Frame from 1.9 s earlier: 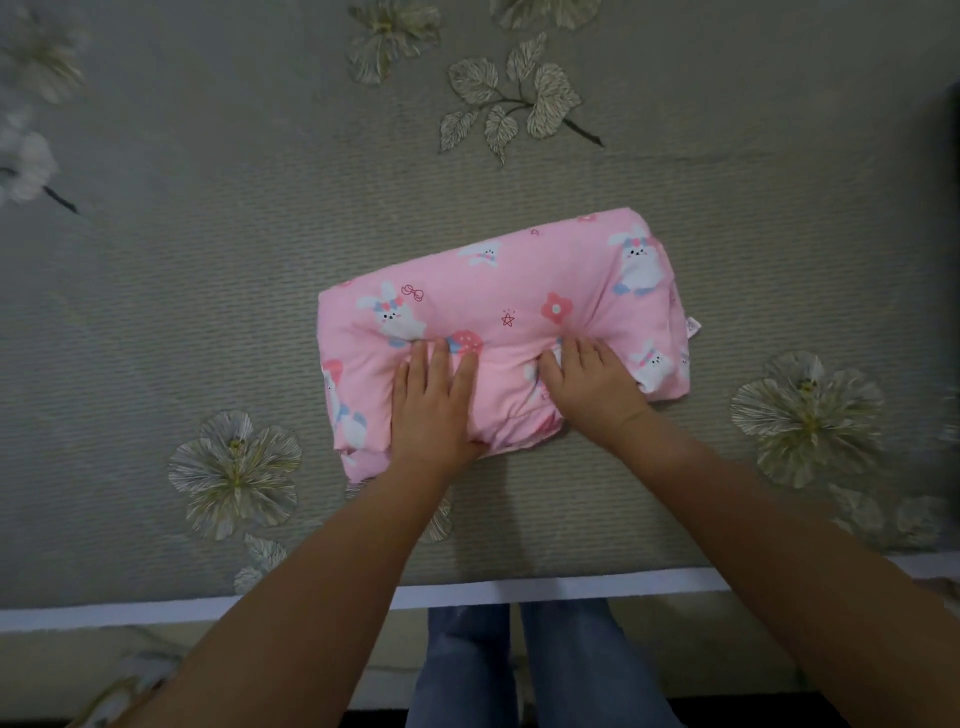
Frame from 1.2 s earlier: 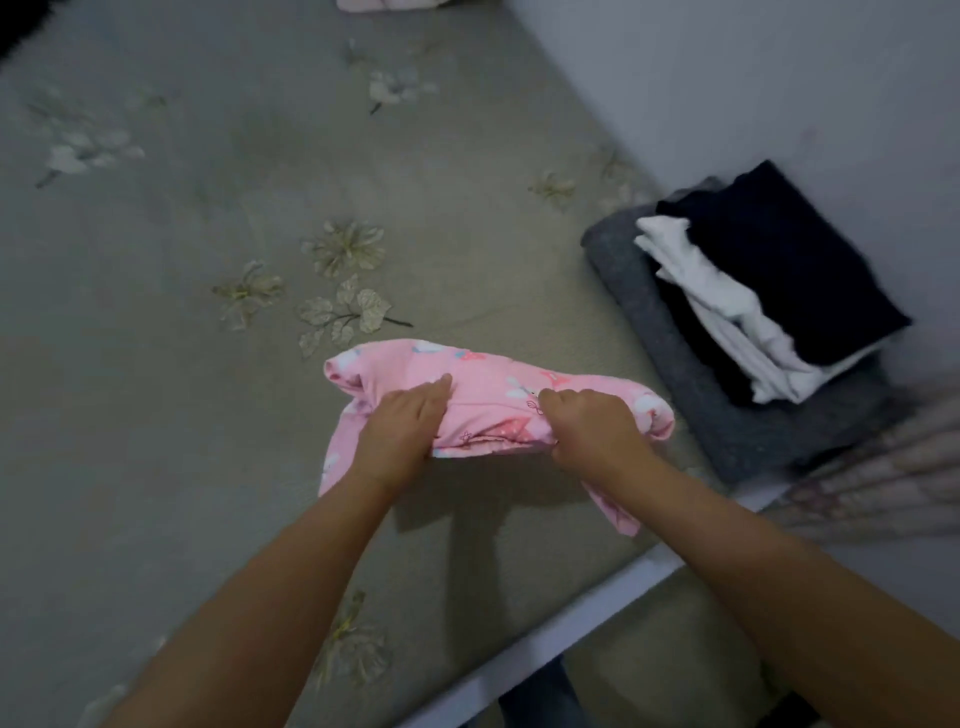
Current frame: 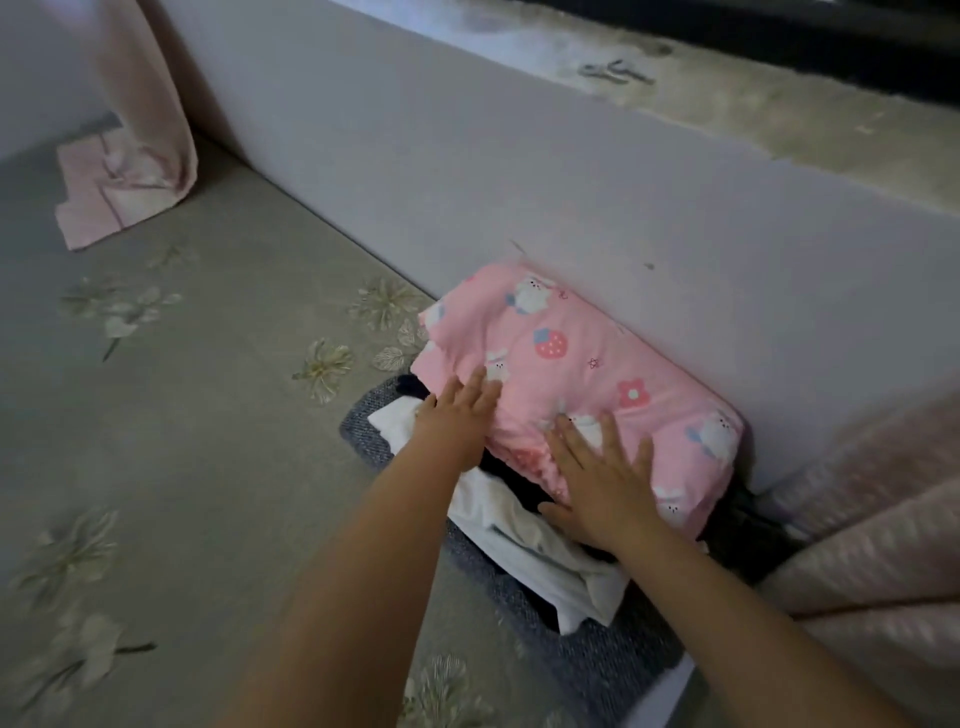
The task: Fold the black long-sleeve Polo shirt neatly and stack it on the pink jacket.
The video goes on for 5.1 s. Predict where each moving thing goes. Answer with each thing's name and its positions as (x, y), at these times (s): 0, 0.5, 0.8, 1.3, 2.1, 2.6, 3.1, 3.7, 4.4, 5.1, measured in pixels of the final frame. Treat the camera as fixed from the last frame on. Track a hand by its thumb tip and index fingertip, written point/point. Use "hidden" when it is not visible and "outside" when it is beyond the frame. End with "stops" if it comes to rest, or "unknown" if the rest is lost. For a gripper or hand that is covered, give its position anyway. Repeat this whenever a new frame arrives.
pink bunny-print children's jacket: (578, 387) (576, 352) stops
left hand: (460, 429)/(495, 372) (85, 654)/(127, 567) unknown
right hand: (533, 492)/(549, 415) (233, 644)/(244, 528) unknown

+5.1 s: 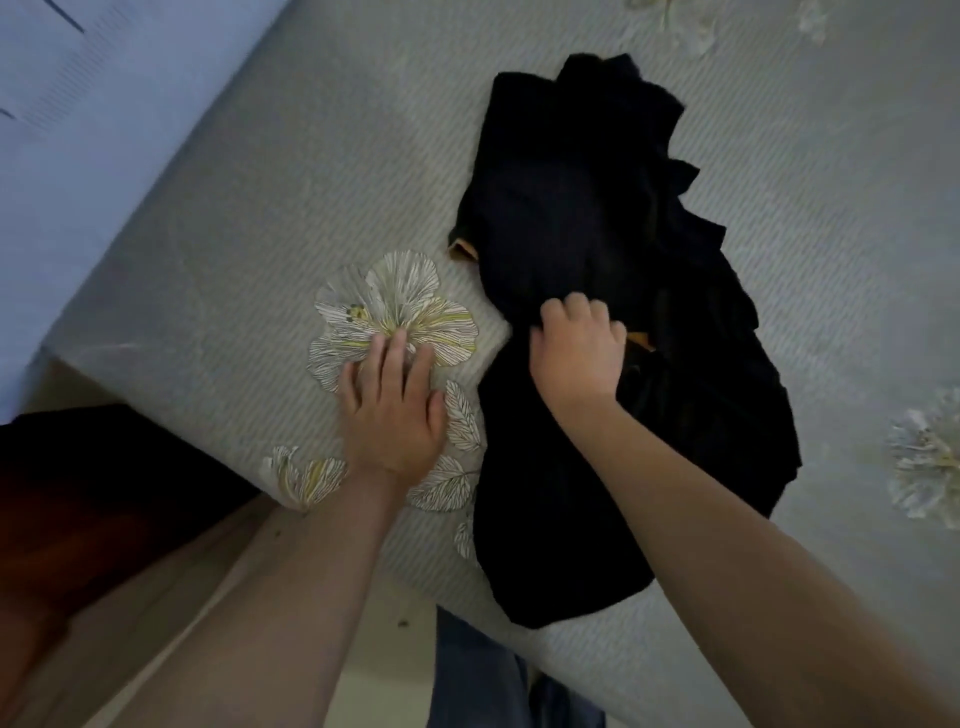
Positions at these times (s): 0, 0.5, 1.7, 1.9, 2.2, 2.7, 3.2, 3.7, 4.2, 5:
black long-sleeve polo shirt: (615, 345) (689, 373) outside outside outside (906, 576) outside (953, 619) outside (959, 634)
left hand: (433, 387)/(418, 345) (444, 389)/(426, 370) outside outside outside (871, 540)/(849, 498) outside outside outside outside
right hand: (529, 333)/(549, 318) (899, 466)/(887, 471) outside unknown

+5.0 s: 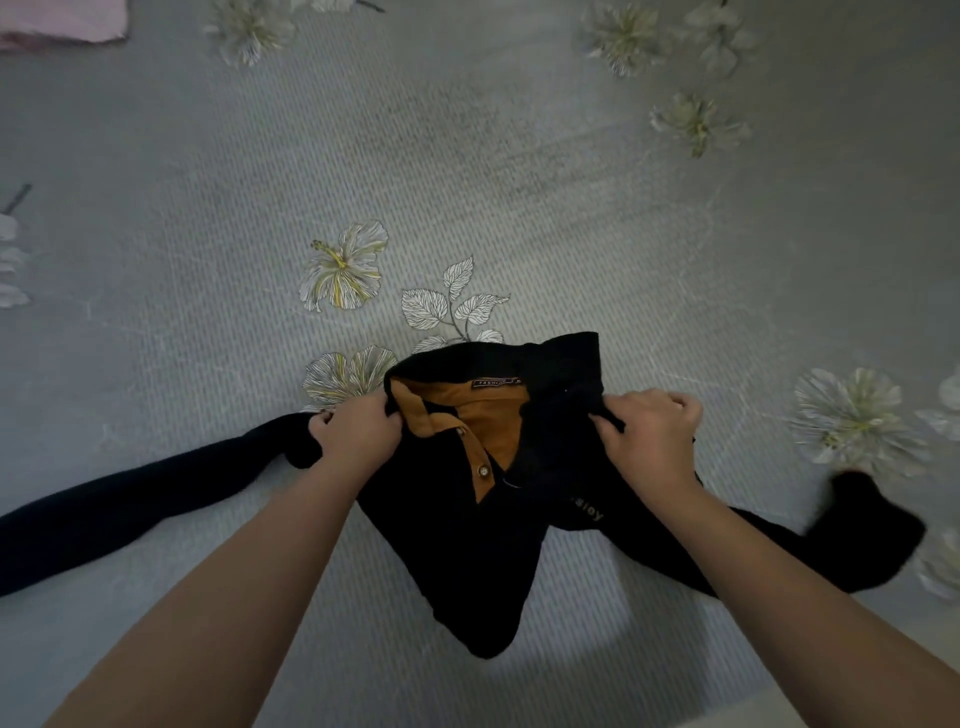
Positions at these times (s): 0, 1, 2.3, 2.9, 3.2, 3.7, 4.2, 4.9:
black long-sleeve polo shirt: (480, 495) hidden hidden outside outside (183, 628) (325, 544) (318, 534)

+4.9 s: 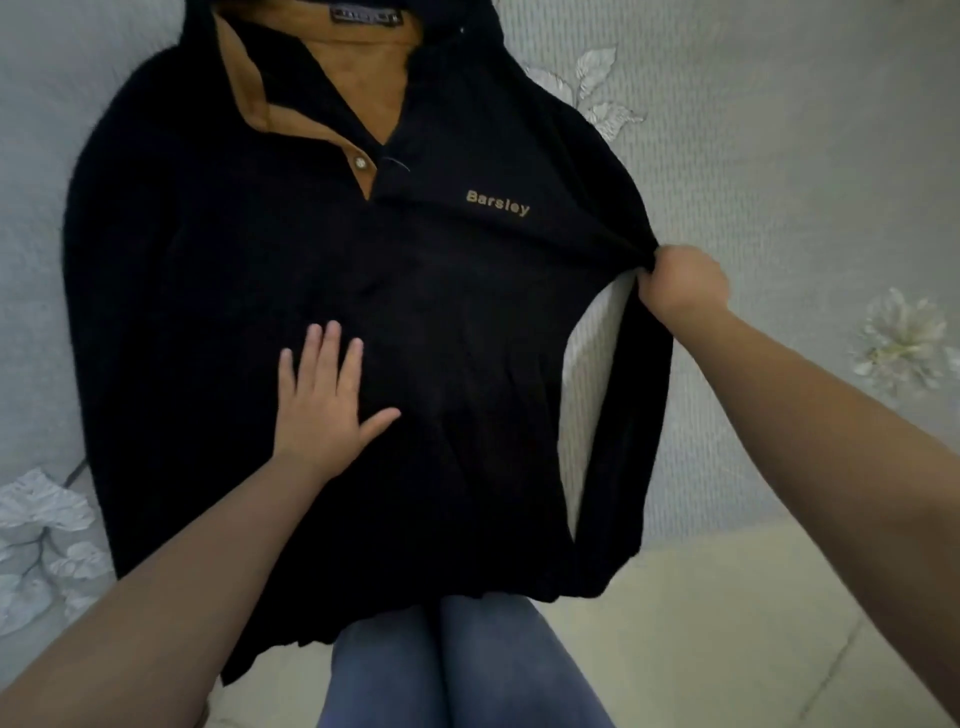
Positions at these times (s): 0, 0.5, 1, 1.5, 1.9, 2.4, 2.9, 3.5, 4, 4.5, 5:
black long-sleeve polo shirt: (382, 338) (376, 361) (375, 370) (382, 367) (385, 355) (362, 399) (381, 359) (379, 337) (369, 330) (367, 330) (371, 344)
left hand: (394, 401)/(346, 327) (315, 501)/(274, 460) (255, 546)/(235, 551) (239, 577)/(230, 561) (380, 485)/(356, 425) (257, 464)/(224, 426) (275, 319)/(220, 258) (203, 278)/(202, 218) (178, 287)/(193, 270) (163, 202)/(157, 219) (132, 210)/(83, 172)
right hand: (648, 264)/(663, 270) (551, 453)/(541, 470) (550, 516)/(546, 527) (605, 526)/(628, 504) (702, 496)/(697, 488) (372, 268)/(357, 215) (551, 286)/(560, 230) (595, 186)/(587, 168) (598, 106)/(598, 90) (552, 253)/(514, 191) (525, 288)/(528, 231)

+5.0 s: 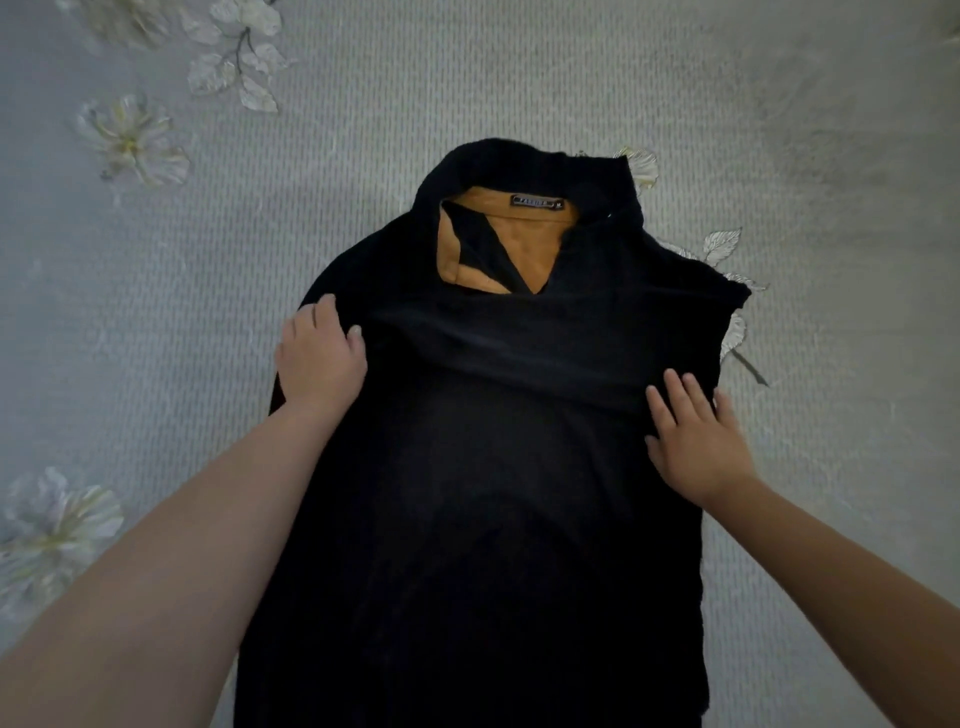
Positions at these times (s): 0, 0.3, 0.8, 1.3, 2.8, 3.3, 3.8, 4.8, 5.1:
black long-sleeve polo shirt: (502, 458) (490, 463) (463, 504) (477, 469) (508, 439) (509, 435) (523, 427) (515, 441) (522, 443)
left hand: (346, 328)/(319, 297) (278, 551)/(248, 528) outside (145, 489)/(130, 481) (344, 393)/(354, 394) (400, 300)/(397, 299) (362, 295)/(357, 323) (363, 368)/(378, 345) (352, 420)/(364, 414)
right hand: (647, 425)/(653, 374) (550, 526)/(538, 470) (462, 542)/(442, 479) (444, 548)/(442, 478) (702, 417)/(701, 419) (716, 339)/(708, 322) (765, 386)/(743, 382) (728, 413)/(703, 375) (694, 433)/(691, 364)

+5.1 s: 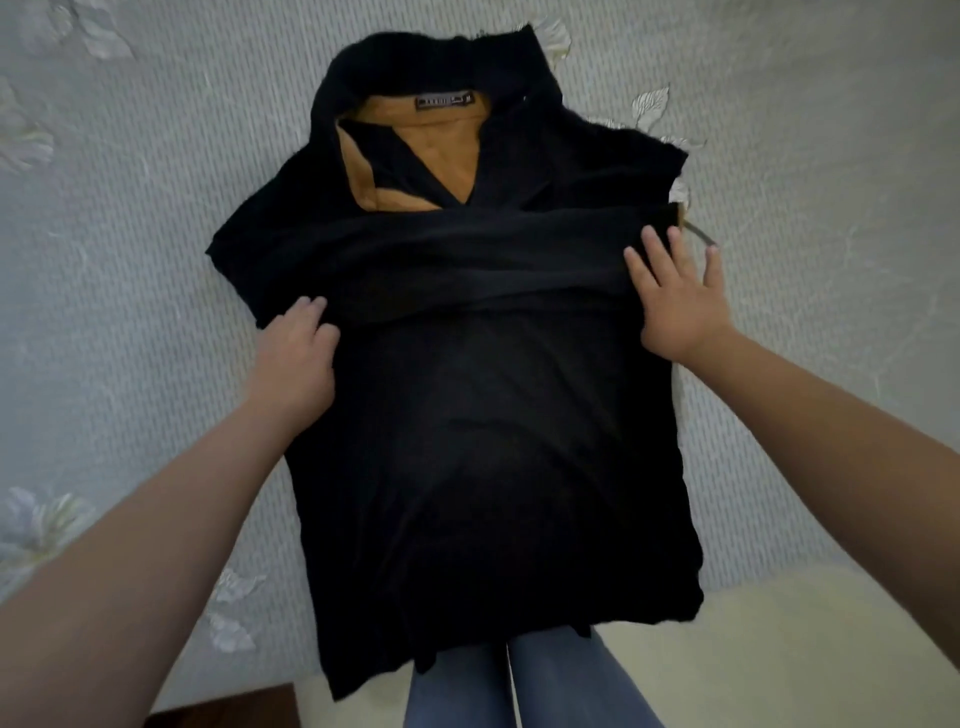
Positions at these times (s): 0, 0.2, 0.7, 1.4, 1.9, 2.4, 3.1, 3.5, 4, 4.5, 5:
black long-sleeve polo shirt: (480, 360) (474, 360) (476, 375) (478, 407) (480, 405) (485, 415) (490, 431) (488, 473) (504, 528) (493, 377) (486, 310)
left hand: (304, 374)/(314, 366) (396, 471)/(377, 448) (416, 668)/(417, 577) (436, 646)/(440, 598) (401, 717)/(435, 648) (438, 675)/(444, 598) (396, 649)/(384, 591) outside/(385, 672) (240, 648)/(259, 587) (201, 294)/(217, 303) (243, 158)/(252, 152)
right hand: (650, 313)/(637, 242) (609, 423)/(600, 373) (624, 588)/(563, 565) (678, 602)/(634, 565) (667, 616)/(625, 581) (633, 602)/(594, 570) (712, 618)/(669, 569) (698, 689)/(638, 646) (754, 564)/(712, 494) (749, 253)/(741, 239) (690, 139)/(685, 124)

